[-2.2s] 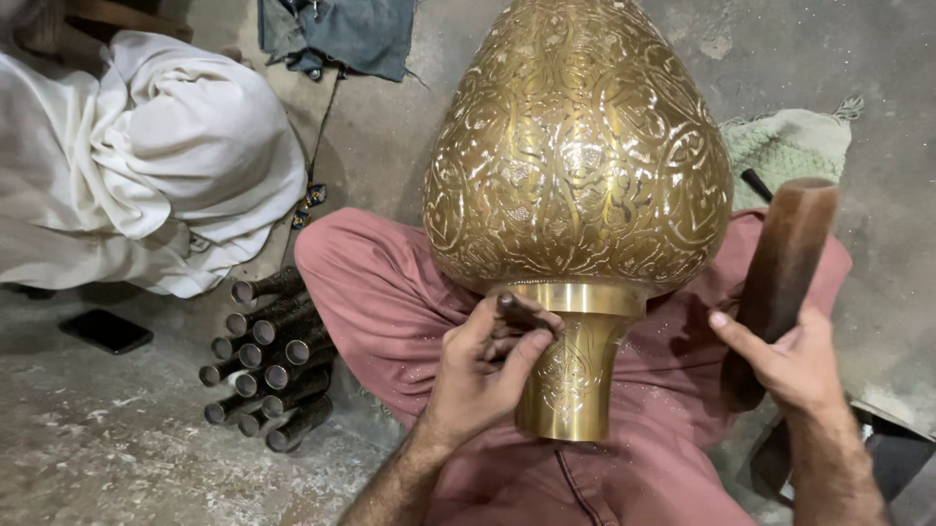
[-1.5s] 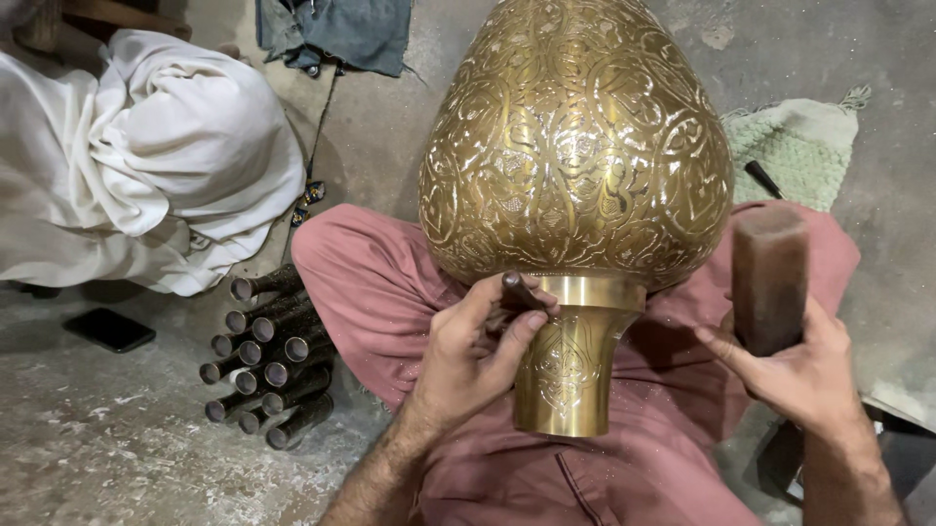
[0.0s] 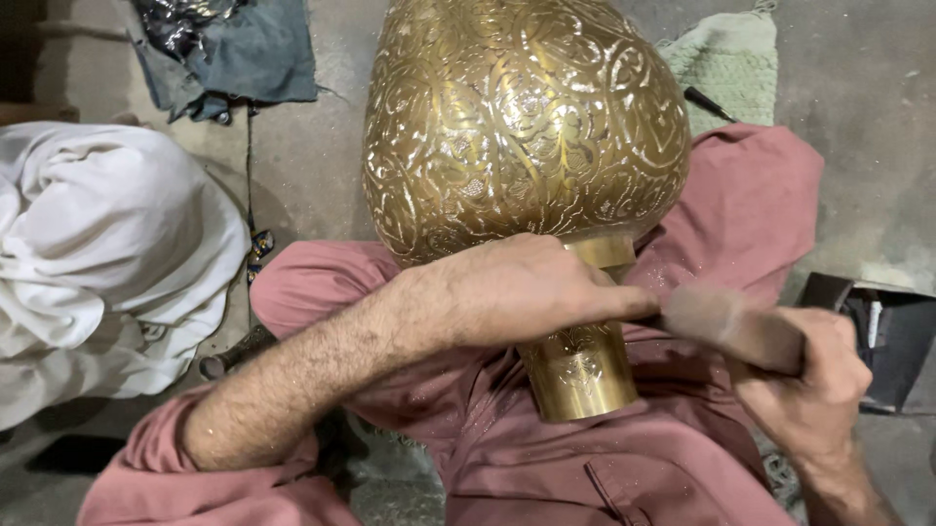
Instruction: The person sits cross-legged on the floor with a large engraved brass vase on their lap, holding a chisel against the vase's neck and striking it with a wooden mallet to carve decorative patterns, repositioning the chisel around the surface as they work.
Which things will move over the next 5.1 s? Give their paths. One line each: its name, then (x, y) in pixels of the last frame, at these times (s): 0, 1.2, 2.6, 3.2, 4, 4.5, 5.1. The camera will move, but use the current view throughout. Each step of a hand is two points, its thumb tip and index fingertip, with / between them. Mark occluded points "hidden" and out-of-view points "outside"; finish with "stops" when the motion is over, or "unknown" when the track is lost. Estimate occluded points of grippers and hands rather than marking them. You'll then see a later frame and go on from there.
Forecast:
metal chisel: (643, 316) (661, 373) (614, 319) (625, 355) (555, 316) (518, 296) (515, 285)
wooden mallet stick: (739, 330) (764, 409) (755, 336) (740, 400) (579, 246) (571, 217) (539, 220)
left hand: (607, 319)/(663, 304) (623, 355)/(669, 360) (542, 334)/(612, 300) (562, 327)/(635, 336) (527, 311)/(542, 293) (529, 303)/(535, 279) (533, 305)/(525, 287)
right hand: (734, 336)/(761, 314) (711, 363)/(767, 362) (761, 345)/(792, 314) (719, 337)/(759, 331) (742, 259)/(708, 176) (744, 224)/(705, 164) (671, 184)/(647, 148)

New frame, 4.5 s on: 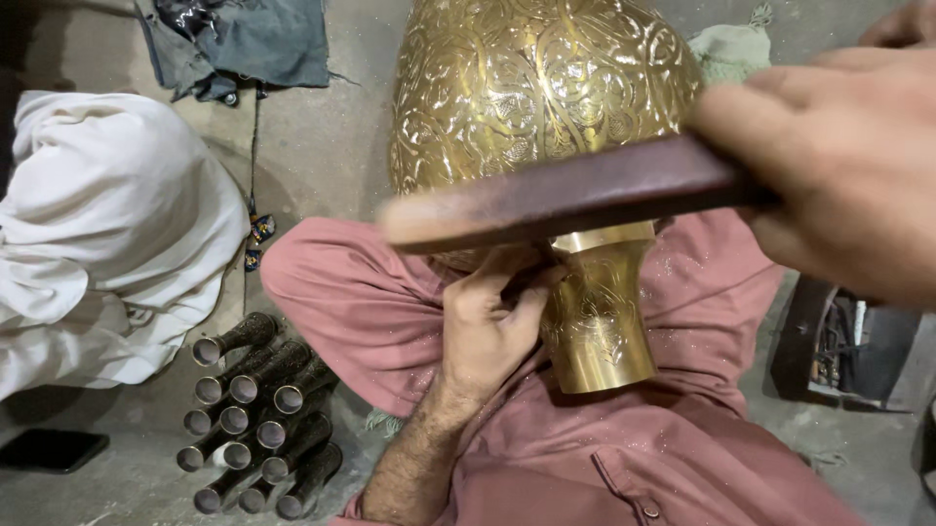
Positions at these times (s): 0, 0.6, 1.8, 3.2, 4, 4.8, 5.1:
metal chisel: (529, 269) (524, 261) (635, 266) (639, 328) (619, 257) (621, 264) (624, 284)
wooden mallet stick: (585, 193) (559, 188) (842, 235) (733, 359) (850, 197) (731, 258) (840, 287)
left hand: (540, 277)/(548, 252) (541, 281)/(534, 264) (586, 295)/(630, 254) (580, 302)/(651, 316) (588, 287)/(615, 247) (577, 294)/(629, 250) (573, 303)/(628, 270)
right hand: (753, 202)/(720, 141) (693, 153)/(671, 118) (744, 269)/(783, 274) (743, 332)/(775, 326) (738, 273)/(764, 255) (760, 283)/(781, 260) (770, 287)/(800, 266)

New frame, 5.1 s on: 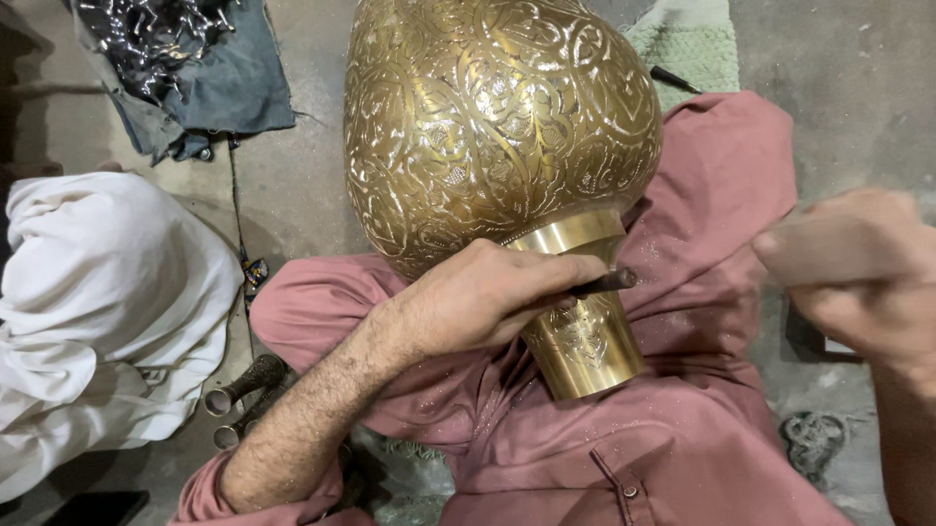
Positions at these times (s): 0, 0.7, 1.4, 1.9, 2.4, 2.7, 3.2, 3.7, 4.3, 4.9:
metal chisel: (600, 282) (595, 276) (593, 263) (598, 270) (612, 302) (610, 292) (616, 303) (606, 301) (625, 340) (622, 301)
wooden mallet stick: (826, 248) (757, 242) (891, 229) (824, 235) (895, 273) (898, 296) (794, 330) (747, 297) (848, 345) (833, 265)
left hand: (554, 307)/(600, 268) (566, 306)/(593, 257) (566, 296)/(595, 242) (569, 301)/(598, 256) (551, 317)/(625, 286) (564, 318)/(632, 272) (557, 316)/(640, 285) (565, 310)/(634, 281) (562, 308)/(623, 322) (549, 299)/(625, 285)
right hand: (757, 258)/(783, 233) (779, 256)/(789, 235) (775, 227)/(808, 230) (774, 252)/(792, 228) (780, 269)/(820, 248) (783, 287)/(827, 267) (762, 314)/(806, 274) (772, 298)/(798, 275) (774, 301)/(796, 290) (727, 288)/(753, 269)

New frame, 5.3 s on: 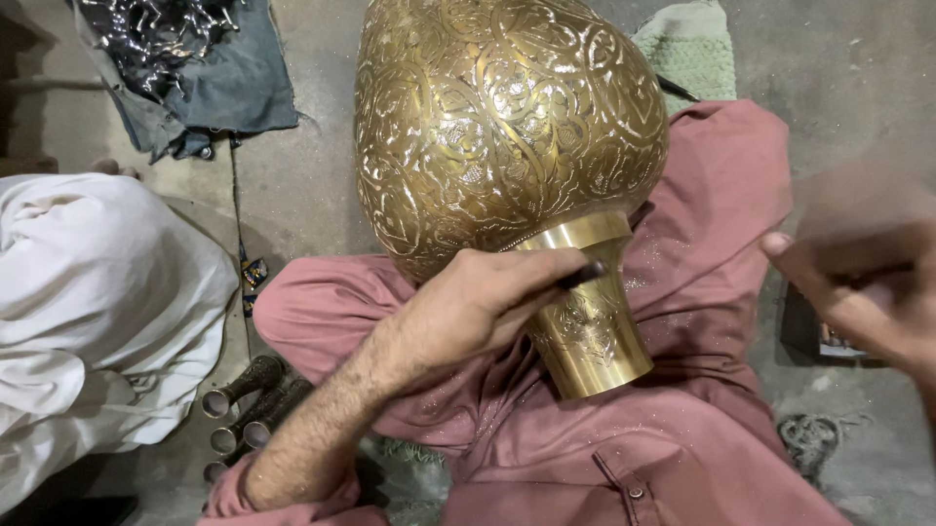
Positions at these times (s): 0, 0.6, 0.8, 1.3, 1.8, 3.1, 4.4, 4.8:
metal chisel: (576, 278) (509, 280) (507, 285) (494, 316) (518, 316) (605, 282) (517, 354) (513, 330)
wooden mallet stick: (870, 219) (635, 192) (576, 182) (465, 242) (516, 230) (754, 170) (566, 234) (540, 236)
left hand: (560, 304)/(587, 261) (527, 298)/(510, 271) (521, 300)/(501, 280) (523, 322)/(500, 310) (534, 318)/(510, 310) (567, 307)/(602, 264) (527, 333)/(496, 310) (531, 316)/(518, 290)
right hand: (790, 257)/(806, 245) (733, 178)/(710, 125) (666, 153)/(651, 113) (610, 187)/(601, 153) (590, 166)/(570, 131) (747, 216)/(749, 167) (637, 159)/(605, 101) (642, 159)/(607, 116)

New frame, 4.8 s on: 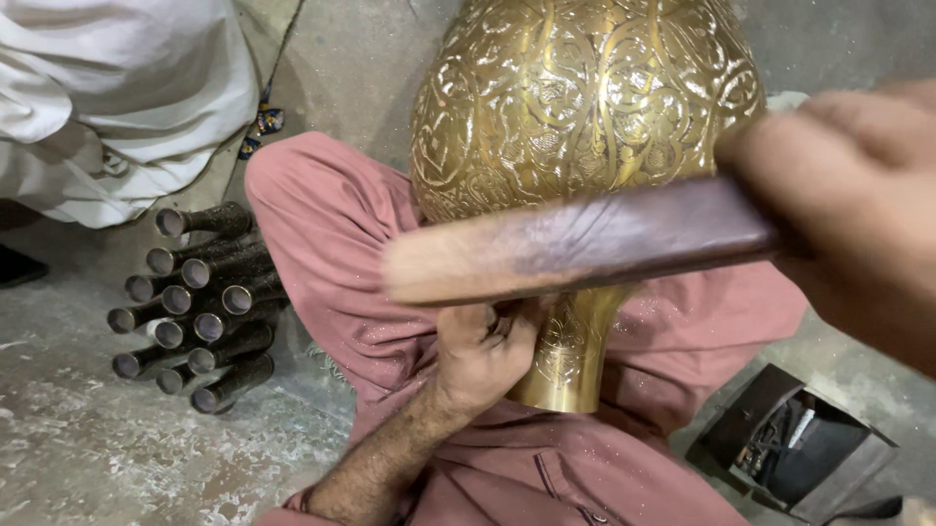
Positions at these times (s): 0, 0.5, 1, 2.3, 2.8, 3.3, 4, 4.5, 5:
metal chisel: (505, 310) hidden hidden hidden hidden hidden hidden hidden (570, 272)
wooden mallet stick: (592, 240) (528, 313) (529, 392) (566, 348) (622, 281) (573, 291) (596, 354) (638, 253) (687, 228)
left hand: (528, 306)/(532, 276) (535, 328)/(508, 298) (537, 334)/(518, 322) (529, 333)/(530, 298) (517, 313)/(548, 284) (509, 314)/(533, 282) (540, 354)/(563, 314) (539, 305)/(551, 274) (573, 297)/(593, 257)
right hand: (739, 222)/(738, 160) (679, 293)/(653, 222) (629, 358)/(618, 289) (692, 307)/(682, 239) (763, 258)/(742, 178) (745, 238)/(738, 185) (704, 287)/(716, 244) (777, 256)/(772, 183) (747, 255)/(762, 205)

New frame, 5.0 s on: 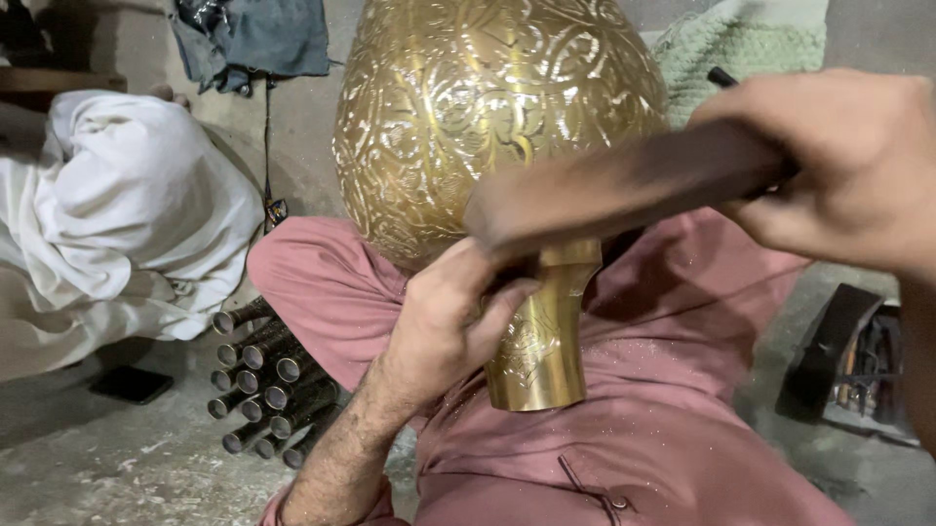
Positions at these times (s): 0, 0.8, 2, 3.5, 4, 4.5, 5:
metal chisel: (515, 270) (547, 260) (550, 261) (622, 349) (632, 329) (630, 352) (621, 370)
wooden mallet stick: (636, 184) (685, 178) (712, 161) (839, 407) (651, 276) (779, 388) (695, 401)
left hand: (529, 292)/(528, 251) (536, 293)/(548, 239) (539, 297)/(546, 247) (545, 326)/(622, 332) (557, 329)/(629, 311) (579, 332)/(644, 338) (575, 341)/(639, 358)
right hand: (711, 189)/(700, 135) (715, 227)/(726, 179) (710, 235)/(709, 181) (705, 311)/(735, 306) (673, 329)/(685, 289) (705, 330)/(745, 318) (685, 334)/(727, 337)

